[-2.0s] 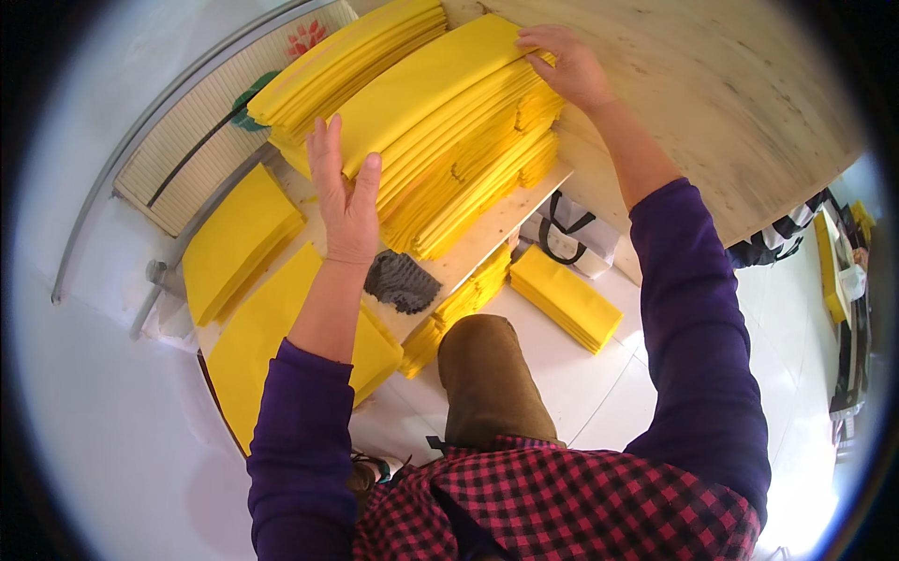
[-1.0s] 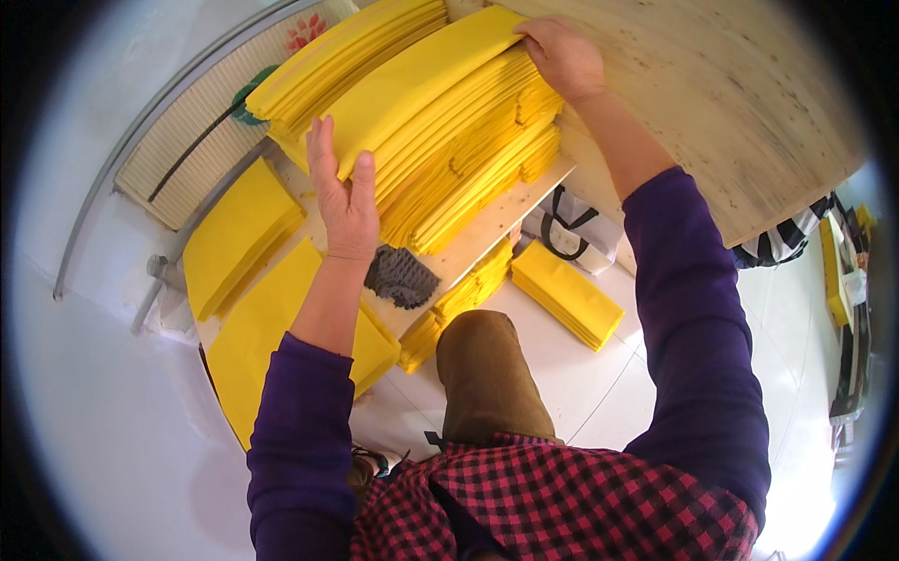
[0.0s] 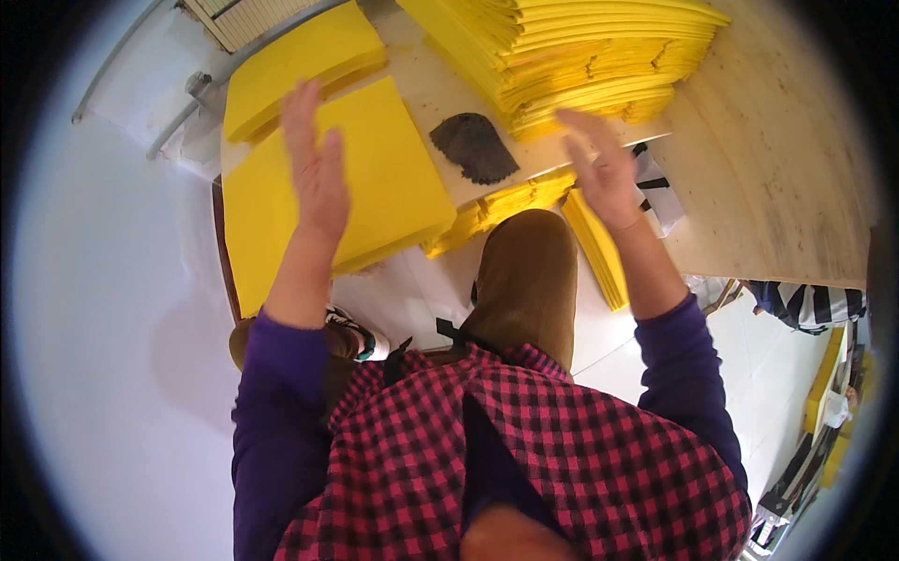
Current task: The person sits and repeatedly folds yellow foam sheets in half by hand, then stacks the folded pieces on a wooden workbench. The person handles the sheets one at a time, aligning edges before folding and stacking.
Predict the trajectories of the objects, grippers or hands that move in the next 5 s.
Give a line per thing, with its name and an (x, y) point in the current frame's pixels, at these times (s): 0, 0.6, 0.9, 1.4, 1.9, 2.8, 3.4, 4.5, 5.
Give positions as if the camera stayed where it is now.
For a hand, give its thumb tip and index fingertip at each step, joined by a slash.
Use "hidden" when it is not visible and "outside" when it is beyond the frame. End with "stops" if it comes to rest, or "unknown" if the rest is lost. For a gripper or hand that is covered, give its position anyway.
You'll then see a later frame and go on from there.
stack of flat yellow sheets: (344, 189) (344, 189) (344, 189) (345, 187) (365, 199) (363, 210) stops
dark grey knitted cloth: (475, 147) (470, 132) (469, 146) (466, 163) stops
left hand: (336, 132)/(319, 86) (221, 355)/(212, 337) (216, 317)/(215, 296) (250, 256)/(247, 250) (244, 206)/(246, 196) (242, 231)/(245, 226) (244, 217)/(242, 213) (230, 231)/(236, 230) (232, 235)/(239, 233)
right hand: (566, 141)/(561, 116) (483, 148)/(487, 138) (491, 144)/(494, 142) (429, 152)/(427, 149) (395, 110)/(404, 112) (398, 141)/(408, 140) (405, 131)/(421, 132) (417, 125)/(428, 128) (417, 135)/(425, 139)

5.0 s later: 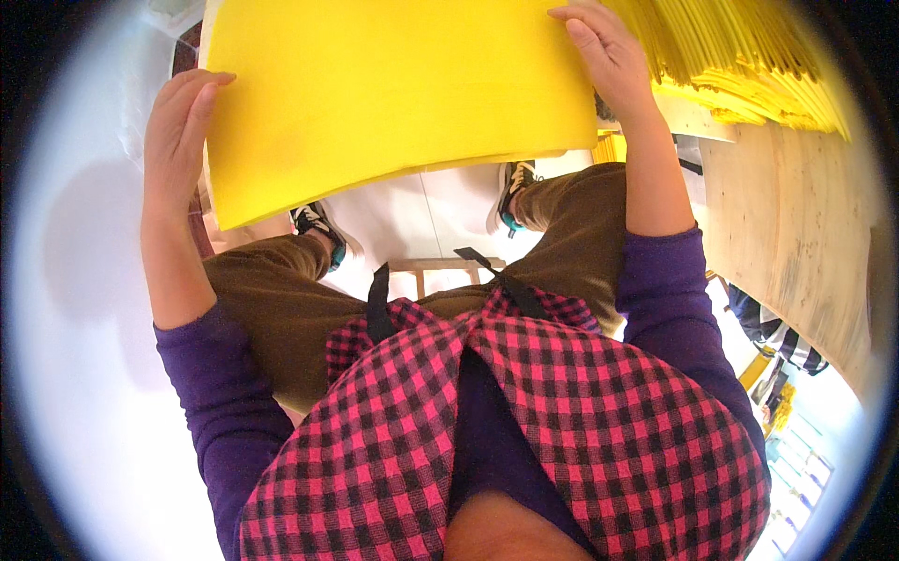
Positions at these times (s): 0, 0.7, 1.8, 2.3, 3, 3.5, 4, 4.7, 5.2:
stack of flat yellow sheets: (399, 80) (416, 71) (448, 38) (452, 23) (460, 6) (442, 8) (438, 17) (425, 15) (443, 12)
left hand: (216, 86)/(224, 85) (221, 94)/(231, 68) (406, 73)/(417, 37) (498, 74)/(493, 42) (492, 62)/(489, 43) (514, 62)/(514, 41) (510, 73)/(509, 47) unknown
right hand: (564, 27)/(564, 36) (603, 30)/(581, 16) (603, 81)/(557, 62) (632, 88)/(571, 70) (611, 73)/(564, 66) (552, 97)/(550, 63) (556, 99)/(541, 65) (562, 93)/(546, 61) (566, 85)/(574, 45)

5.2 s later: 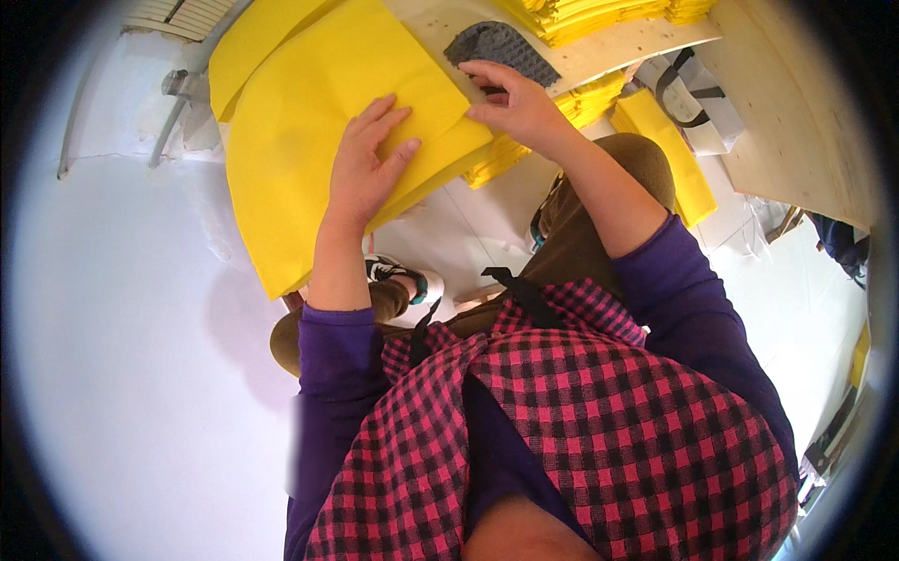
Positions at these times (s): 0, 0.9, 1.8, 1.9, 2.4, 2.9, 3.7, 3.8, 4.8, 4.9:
left hand: (416, 144)/(406, 112) (394, 130)/(396, 113) (385, 124)/(384, 103) (386, 124)/(385, 102) (389, 125)/(394, 104) (392, 124)/(397, 110) (418, 145)/(400, 110) (418, 145)/(401, 109) (395, 124)/(397, 106) (393, 124)/(394, 104)
right hand: (466, 111)/(462, 67) (483, 62)/(486, 55) (471, 116)/(464, 103) (467, 111)/(463, 103) (458, 99)/(461, 96) (442, 89)/(448, 87) (430, 81)/(433, 78) (430, 81)/(433, 77) (445, 66)/(445, 65) (455, 85)/(453, 79)

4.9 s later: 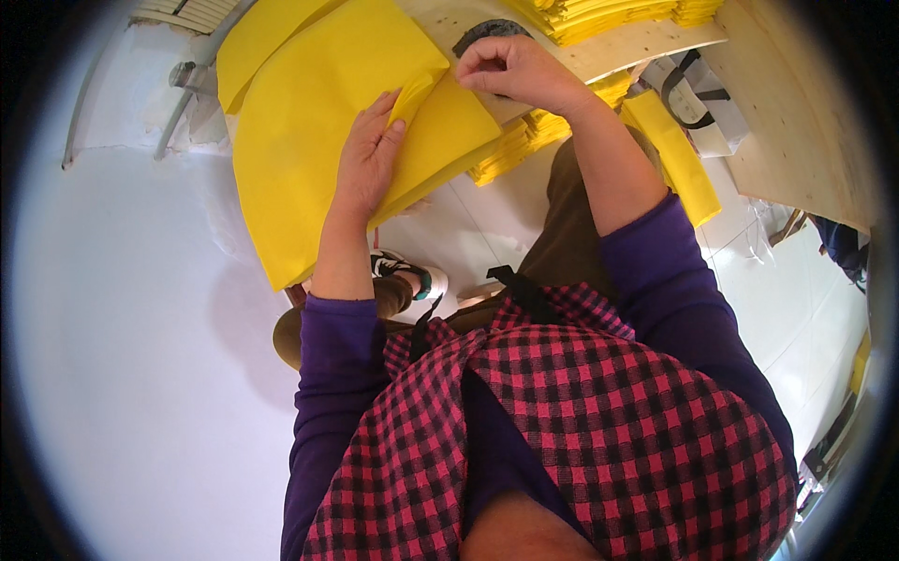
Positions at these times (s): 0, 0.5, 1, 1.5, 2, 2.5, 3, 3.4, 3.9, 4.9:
left hand: (401, 122)/(402, 102) (399, 120)/(391, 95) (421, 139)/(412, 108) (407, 136)/(405, 106) (397, 128)/(401, 105) (419, 144)/(414, 111) (395, 127)/(390, 101) (400, 128)/(401, 101) (416, 142)/(413, 111) (399, 128)/(402, 104)
right hand: (462, 85)/(460, 78) (472, 108)/(474, 102) (458, 86)/(457, 82) (457, 66)/(460, 63) (474, 113)/(472, 103) (457, 89)/(457, 81) (477, 106)/(473, 95) (470, 109)/(472, 102) (461, 94)/(458, 86) (473, 115)/(475, 108)

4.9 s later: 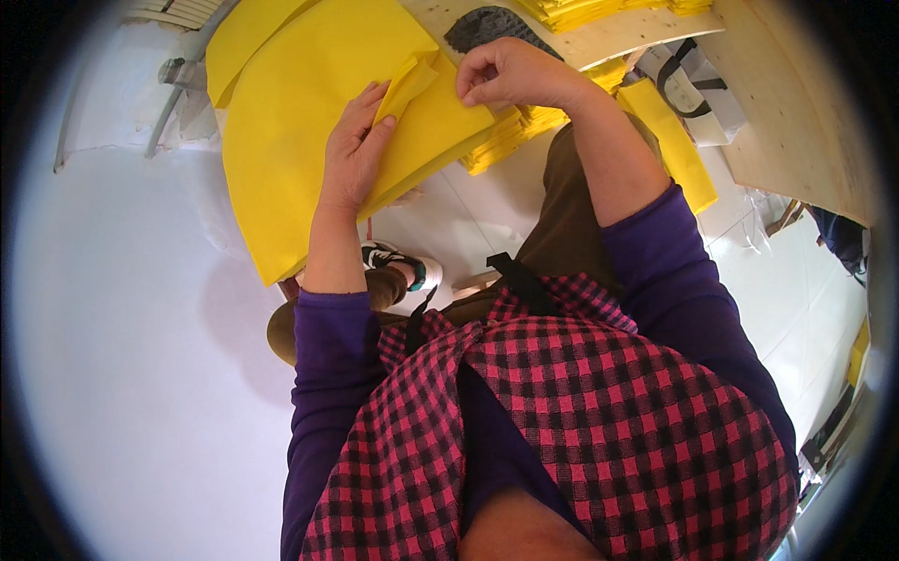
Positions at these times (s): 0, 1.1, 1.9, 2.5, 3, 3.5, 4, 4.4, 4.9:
left hand: (391, 117)/(393, 94) (384, 114)/(383, 93) (405, 125)/(402, 97) (390, 118)/(391, 92) (398, 122)/(395, 90) (416, 136)/(406, 96) unknown
right hand: (466, 103)/(468, 96) (487, 61)/(482, 53) (457, 93)/(457, 84) (458, 75)/(455, 66) (463, 98)/(460, 89) (460, 83)/(452, 75) stops

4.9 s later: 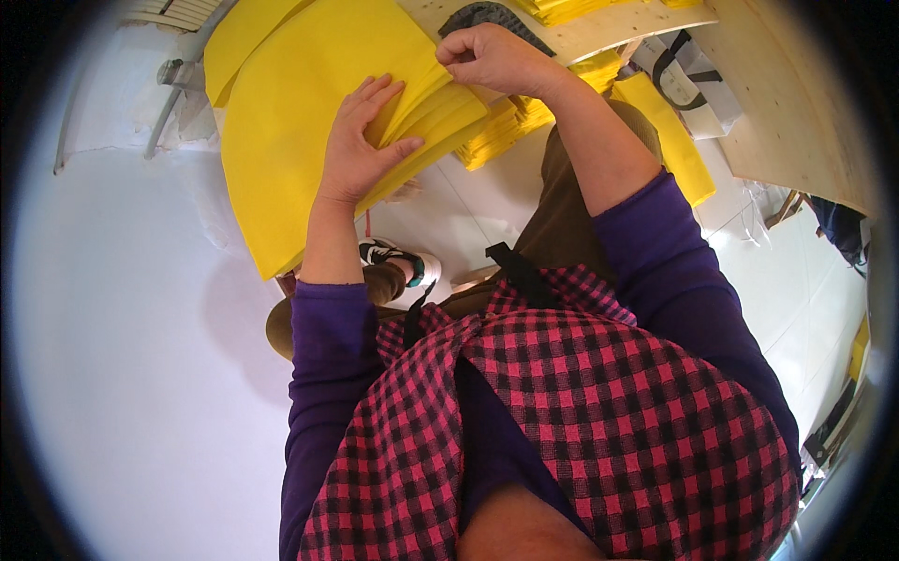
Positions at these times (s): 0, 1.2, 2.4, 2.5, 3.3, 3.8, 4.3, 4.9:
left hand: (420, 142)/(402, 87) (420, 141)/(398, 94) (405, 127)/(398, 88) (396, 121)/(393, 88) (394, 118)/(396, 89) (415, 134)/(403, 90) (389, 117)/(392, 90) (390, 116)/(394, 90)
right hand: (452, 75)/(443, 67) (414, 73)/(403, 53) (419, 70)/(405, 51) (430, 61)/(420, 43) (454, 93)/(455, 84) (437, 79)/(438, 72) (458, 81)/(456, 68) (467, 55)/(474, 49)

